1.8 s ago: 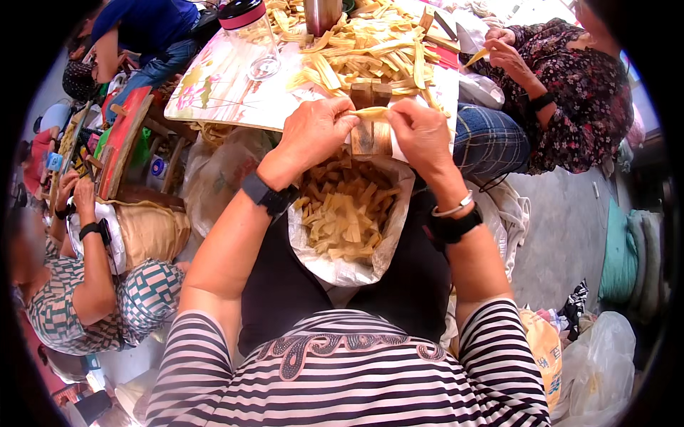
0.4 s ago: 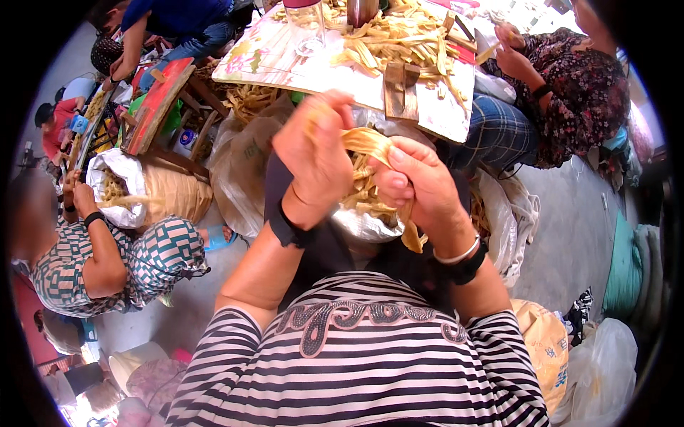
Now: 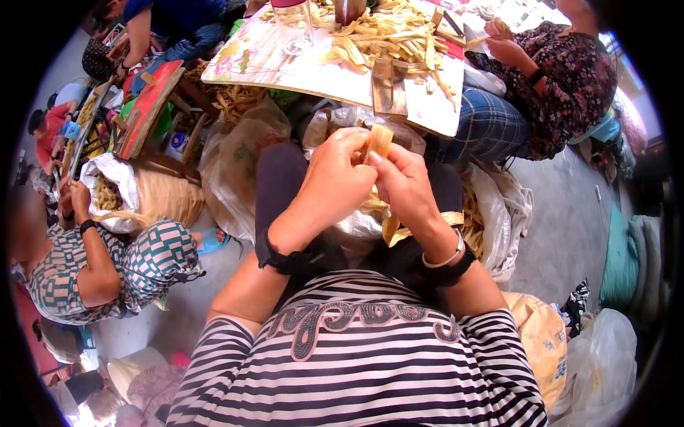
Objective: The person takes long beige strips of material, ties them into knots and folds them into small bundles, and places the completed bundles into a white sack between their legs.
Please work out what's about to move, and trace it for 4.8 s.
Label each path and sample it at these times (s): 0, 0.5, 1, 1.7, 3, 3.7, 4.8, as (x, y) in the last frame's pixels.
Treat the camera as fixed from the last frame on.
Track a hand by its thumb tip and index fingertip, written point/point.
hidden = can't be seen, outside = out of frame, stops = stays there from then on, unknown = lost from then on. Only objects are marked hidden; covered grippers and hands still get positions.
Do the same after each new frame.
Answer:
long beige strip: (378, 144) (383, 182) (394, 166) (390, 168) (386, 90) (358, 139) (381, 201)
left hand: (368, 167)/(374, 142) (372, 179)/(370, 175) (373, 155)/(368, 149) (366, 152)/(350, 182) (360, 86)/(352, 104) (337, 114)/(359, 121) (366, 193)/(378, 185)
right hand: (374, 154)/(368, 157) (393, 186)/(394, 198) (415, 169)/(394, 170) (418, 171)/(412, 180) (406, 92)/(403, 96) (365, 149)/(364, 164) (389, 181)/(390, 199)

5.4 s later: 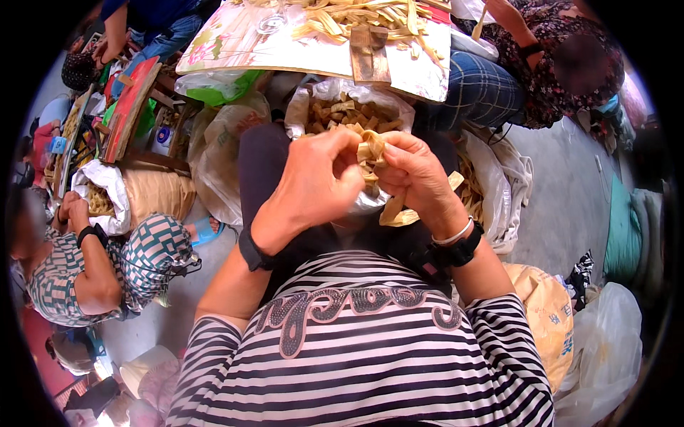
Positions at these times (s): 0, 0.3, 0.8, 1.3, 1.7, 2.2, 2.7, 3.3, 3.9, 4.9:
long beige strip: (371, 149) (368, 155) (369, 157) (371, 62) (390, 72) (327, 130) (360, 121) (362, 154) (372, 146) (382, 177)
left hand: (362, 155)/(351, 154) (353, 146)/(336, 171) (359, 167)/(349, 158) (354, 65)/(348, 64) (352, 102)/(340, 98) (274, 75)/(295, 85) (354, 146)/(364, 116) (345, 149)/(351, 144) (374, 160)/(355, 158) (363, 183)/(353, 178)
right hand: (389, 149)/(376, 149) (388, 158)/(379, 157) (388, 157)/(387, 159) (393, 64)/(390, 73) (398, 71)/(399, 83) (341, 129)/(346, 141) (356, 140)/(354, 129) (369, 154)/(368, 160) (388, 145)/(372, 148) (403, 165)/(406, 172)

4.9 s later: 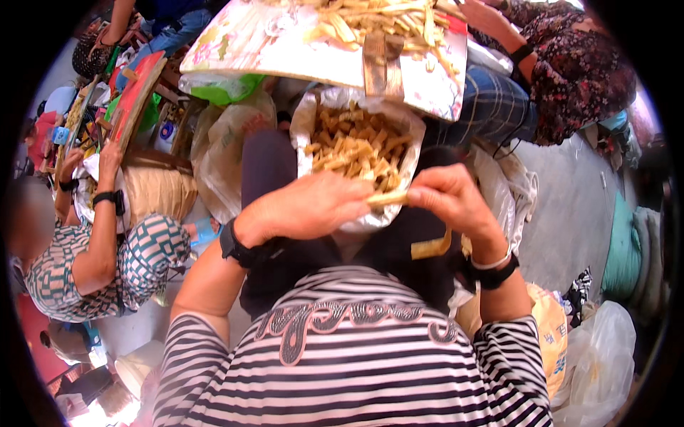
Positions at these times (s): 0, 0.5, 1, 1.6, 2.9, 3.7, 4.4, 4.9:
long beige strip: (389, 199) (382, 70) (383, 153) (363, 147) (383, 199) (396, 197) (385, 187) (387, 202)
left hand: (369, 205)/(359, 198) (365, 73)/(362, 69) (366, 117)/(378, 134) (335, 117)/(342, 115) (366, 189)/(368, 188) (375, 194)/(377, 188) (366, 190)/(376, 166) (380, 200)/(383, 193)
right hand: (411, 188)/(413, 194) (403, 71)/(403, 82) (374, 108)/(369, 131) (380, 160)/(365, 165) (392, 192)/(382, 192) (420, 199)/(394, 202) (399, 189)/(399, 194) (398, 199)/(392, 197)

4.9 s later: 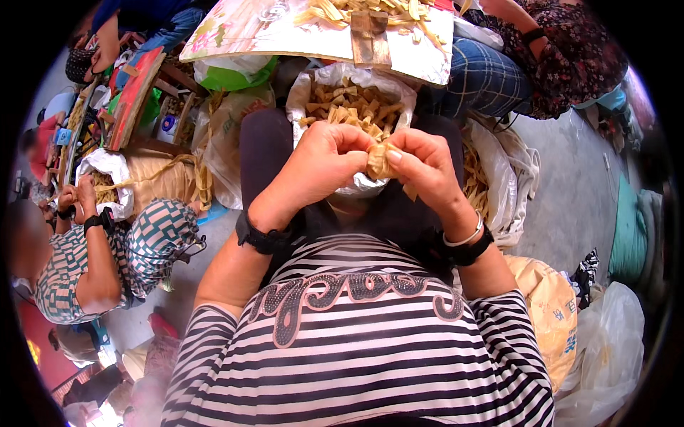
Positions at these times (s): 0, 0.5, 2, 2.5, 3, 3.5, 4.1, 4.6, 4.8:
long beige strip: (379, 160) (389, 145) (376, 145) (362, 144) (377, 66) (366, 51) (350, 92) (365, 112) (348, 102)
left hand: (372, 158)/(376, 152) (372, 151)/(369, 149) (362, 144)/(347, 167) (351, 156)/(339, 145) (361, 74)/(359, 74) (357, 55)/(354, 55) (333, 66)/(360, 83) (355, 100)/(370, 106) (345, 105)/(349, 100)
right hand: (390, 155)/(384, 155) (405, 144)/(386, 137) (392, 151)/(392, 154) (396, 149)/(397, 153) (404, 70)/(406, 78) (390, 50)/(391, 56) (466, 33)/(457, 27) (495, 187)/(495, 188) (482, 201)/(483, 202)

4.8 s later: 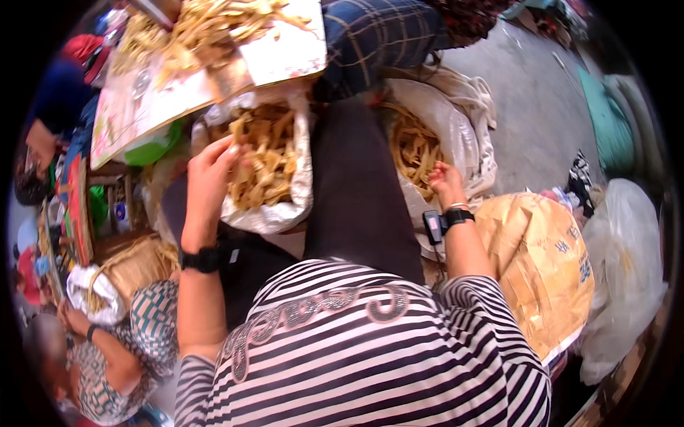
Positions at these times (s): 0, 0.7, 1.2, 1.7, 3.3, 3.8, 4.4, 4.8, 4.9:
long beige strip: hidden hidden (522, 147) (380, 52) (399, 74) (188, 141) (183, 178) (204, 150) (221, 134)
left hand: (234, 148)/(240, 136) (258, 164)/(256, 153) (297, 186)/(298, 178) (331, 186)/(319, 89) (129, 191)/(138, 174) (190, 135)/(180, 118) (112, 160)/(133, 156) (210, 159)/(208, 128) (217, 164)/(219, 135)
right hand: (437, 161)/(438, 162) (400, 167)/(397, 169) (550, 119)/(556, 99) unknown

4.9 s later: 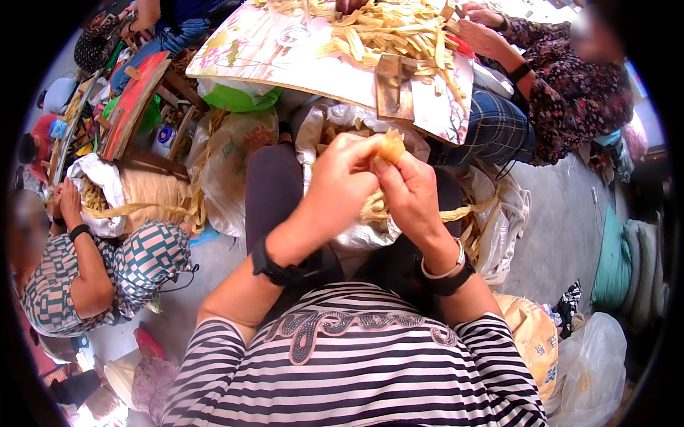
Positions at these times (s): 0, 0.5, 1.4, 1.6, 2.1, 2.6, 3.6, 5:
long beige strip: (391, 148) (387, 183) (396, 176) (391, 175) (397, 113) (389, 127) (398, 179) (399, 198)
left hand: (374, 170)/(384, 145) (371, 179)/(370, 182) (369, 159)/(361, 184) (376, 169)/(362, 161) (382, 115)/(377, 114) (392, 146)/(382, 137) (395, 185)/(404, 160) (386, 189)/(371, 209)
right hand: (378, 162)/(372, 155) (386, 194)/(389, 189) (424, 173)/(418, 182) (414, 177)/(411, 185) (421, 116)/(417, 122) (403, 119)/(398, 134) (384, 183)/(383, 159) (418, 190)/(405, 195)

